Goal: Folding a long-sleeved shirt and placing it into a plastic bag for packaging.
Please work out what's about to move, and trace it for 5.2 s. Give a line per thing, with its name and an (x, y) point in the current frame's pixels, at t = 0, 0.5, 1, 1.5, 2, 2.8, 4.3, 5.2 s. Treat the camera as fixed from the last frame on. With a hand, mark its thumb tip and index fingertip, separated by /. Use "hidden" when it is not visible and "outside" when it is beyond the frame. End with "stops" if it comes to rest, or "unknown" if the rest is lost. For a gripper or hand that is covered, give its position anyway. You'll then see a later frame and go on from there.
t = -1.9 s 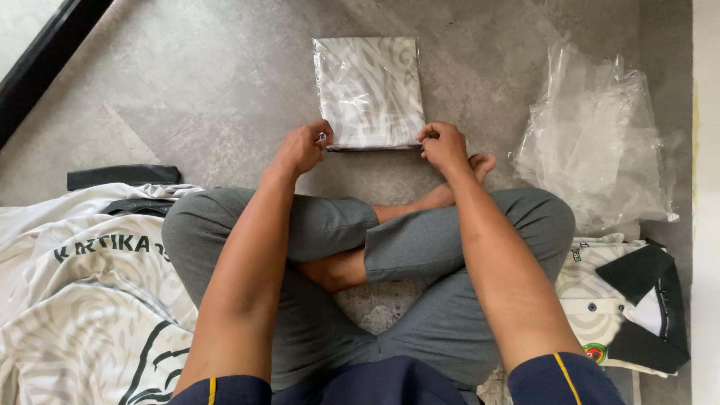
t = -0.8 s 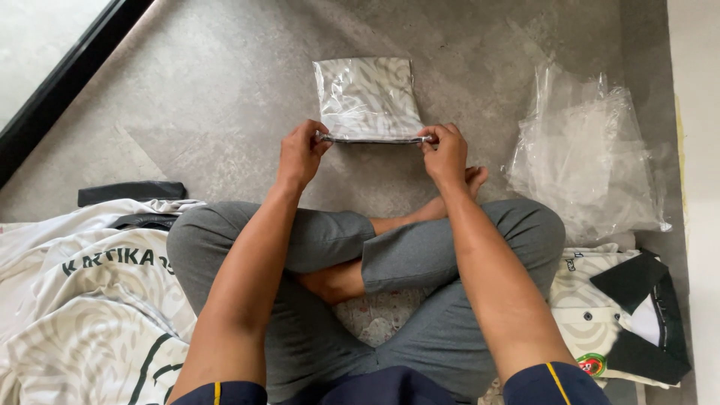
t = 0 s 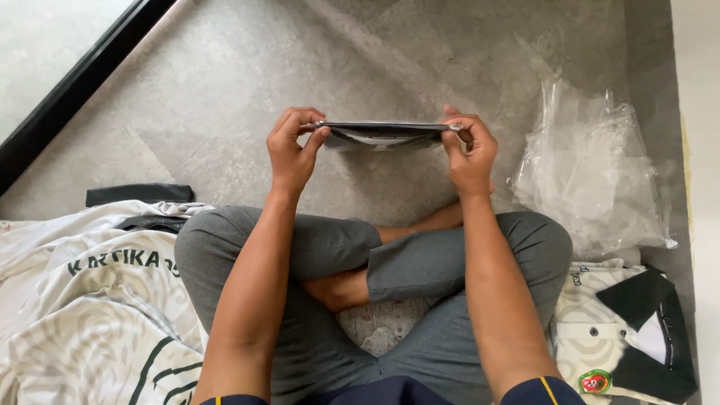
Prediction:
folded polo shirt in clear plastic bag: (385, 134) (384, 162) (376, 149) (376, 146) (375, 143) (374, 136) stops
left hand: (329, 124)/(322, 122) (327, 118)/(322, 117) (330, 91)/(326, 92) (334, 93)/(321, 92) (378, 105)/(369, 74) (382, 119)/(376, 88) (386, 113)/(375, 86) (387, 115)/(376, 88)
right hand: (444, 126)/(447, 123) (451, 124)/(448, 132) (428, 96)/(428, 100) (416, 92)/(421, 97) (414, 93)/(421, 95) (367, 116)/(381, 88) (364, 130)/(393, 106) (331, 190)/(341, 186)

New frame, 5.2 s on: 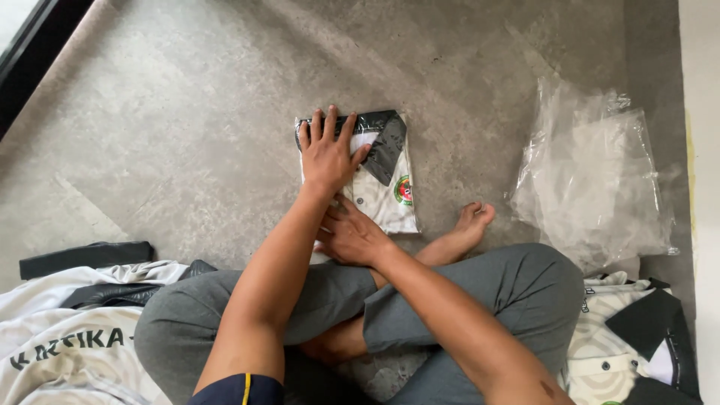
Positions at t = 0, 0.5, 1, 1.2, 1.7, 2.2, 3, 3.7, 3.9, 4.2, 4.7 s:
folded polo shirt in clear plastic bag: (360, 177) (358, 177) (356, 178) (355, 180) (353, 179) (357, 178) (346, 195) (471, 175) (575, 219) outside outside
left hand: (368, 147)/(352, 115) (369, 146)/(352, 117) (370, 144)/(355, 116) (368, 146)/(353, 116) (327, 121)/(308, 106) (306, 132)/(295, 119) (301, 134)/(297, 135) (398, 118)/(397, 118) (517, 161)/(503, 154) (719, 315)/(667, 275) outside
right hand: (312, 247)/(323, 237) (307, 266)/(307, 229) (359, 193)/(362, 199) (374, 187)/(402, 159) (385, 158)/(412, 133) (390, 121)/(385, 102) (398, 148)/(402, 138) (583, 167)/(579, 157) (701, 228)/(690, 215) outside outside

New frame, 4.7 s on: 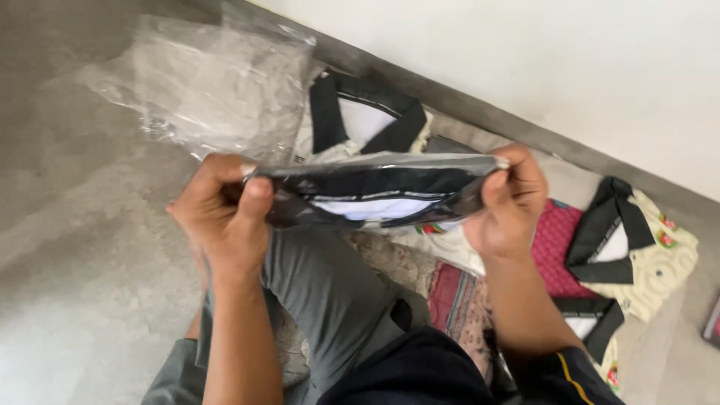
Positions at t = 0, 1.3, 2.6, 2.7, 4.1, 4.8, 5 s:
folded polo shirt in clear plastic bag: (377, 196) (464, 209) (458, 207) stops
left hand: (262, 174)/(255, 176) (425, 222)/(413, 187) (469, 300)/(479, 243) (469, 299)/(473, 238) (403, 247)/(386, 239) (402, 237)/(390, 240) (401, 236)/(391, 240)
right hand: (503, 168)/(494, 164) (525, 174)/(520, 176) (510, 173)/(506, 177) (511, 173)/(506, 177) (512, 171)/(509, 176) stops

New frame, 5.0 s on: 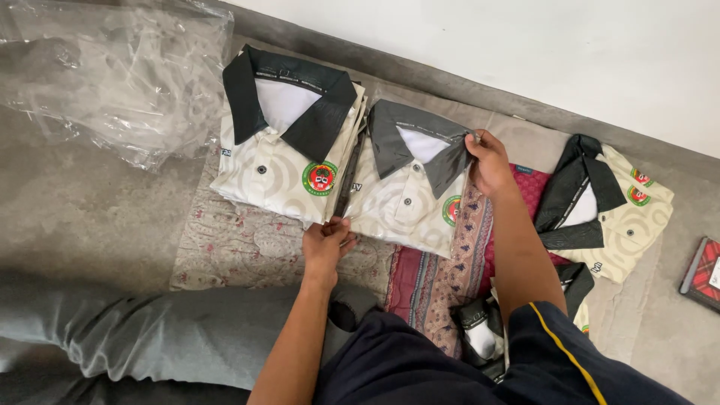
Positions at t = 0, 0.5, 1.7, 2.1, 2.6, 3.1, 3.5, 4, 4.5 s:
left hand: (348, 218)/(341, 222) (349, 220)/(342, 224) (356, 230)/(341, 233) (356, 226)/(341, 228) (354, 236)/(325, 237) (358, 229)/(338, 223) (351, 220)/(341, 229) (344, 216)/(341, 234) (348, 222)/(337, 224)
right hand: (464, 135)/(464, 139) (479, 128)/(474, 141) (371, 107)/(378, 107) (376, 99)/(383, 100) (384, 171)/(387, 128) (388, 214)/(401, 173) (387, 214)/(402, 175) (387, 214)/(402, 174) (403, 182)/(418, 146)

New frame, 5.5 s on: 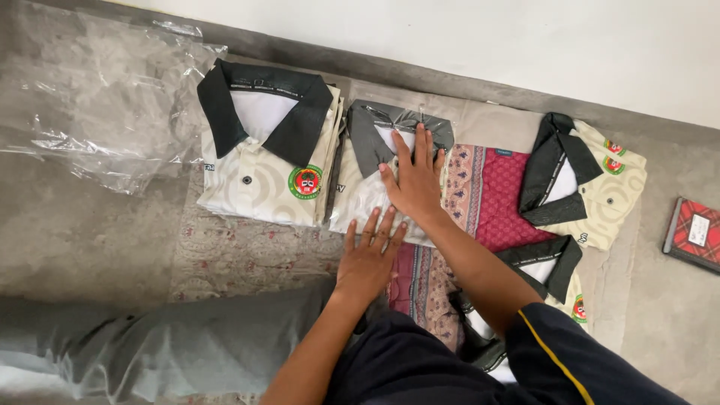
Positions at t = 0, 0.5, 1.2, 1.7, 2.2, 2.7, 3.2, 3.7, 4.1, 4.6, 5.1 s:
folded polo shirt in clear plastic bag: (391, 173) (392, 171) (393, 173) (394, 166) (390, 157) stops
stack of folded cream polo shirts with black collars: (270, 145) (270, 145) (270, 145) (270, 145) (270, 145) (273, 139) (273, 141) (267, 139) (262, 142) (487, 155) (519, 198)
left hand: (393, 272)/(402, 224) (387, 265)/(400, 224) (409, 252)/(380, 200) (388, 237)/(356, 192) (352, 227)/(339, 196) (217, 121)/(195, 130) (206, 116)/(206, 136) (202, 106)/(210, 142) (189, 100)/(196, 128) (452, 128)/(422, 125) (476, 194)/(455, 188)
right hand: (381, 166)/(395, 133) (378, 167)/(393, 133) (378, 169)/(393, 136) (379, 163)/(392, 129) (379, 142)/(398, 113) (305, 133)/(339, 132) (277, 111)/(314, 116) (269, 108)/(296, 124) (283, 114)/(303, 113) (551, 143)/(542, 156) (562, 189)/(546, 195)

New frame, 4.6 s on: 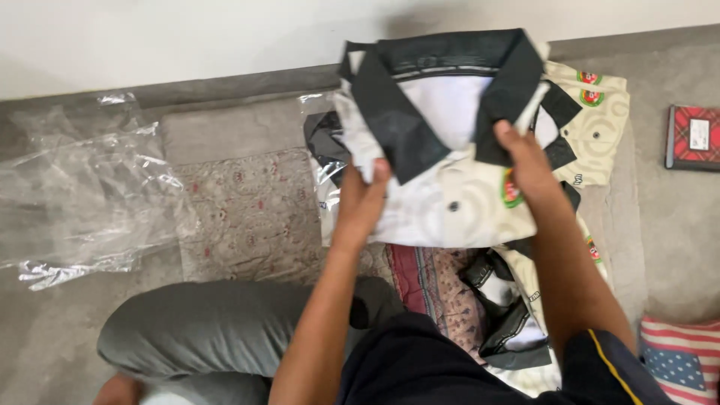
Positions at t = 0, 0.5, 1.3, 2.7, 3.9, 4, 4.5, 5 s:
folded polo shirt in clear plastic bag: (328, 174) (328, 174) (360, 170) (251, 190) (226, 197) (221, 201) (257, 198) (252, 203)
stack of folded cream polo shirts with black collars: (444, 141) (494, 165) (503, 159) stops
left hand: (384, 146)/(365, 138) (438, 189)/(424, 180) (325, 184)/(303, 173) (203, 192)/(206, 195) (203, 200)/(164, 182) (196, 205)/(163, 190) (242, 220)/(198, 208) (239, 250)/(203, 232)
right hand: (497, 120)/(498, 127) (534, 146)/(522, 155) (389, 180)/(411, 159) (302, 163)/(325, 158) (224, 131)/(228, 109) (220, 141)/(218, 109) (301, 181)/(318, 164) (315, 168)/(321, 150)

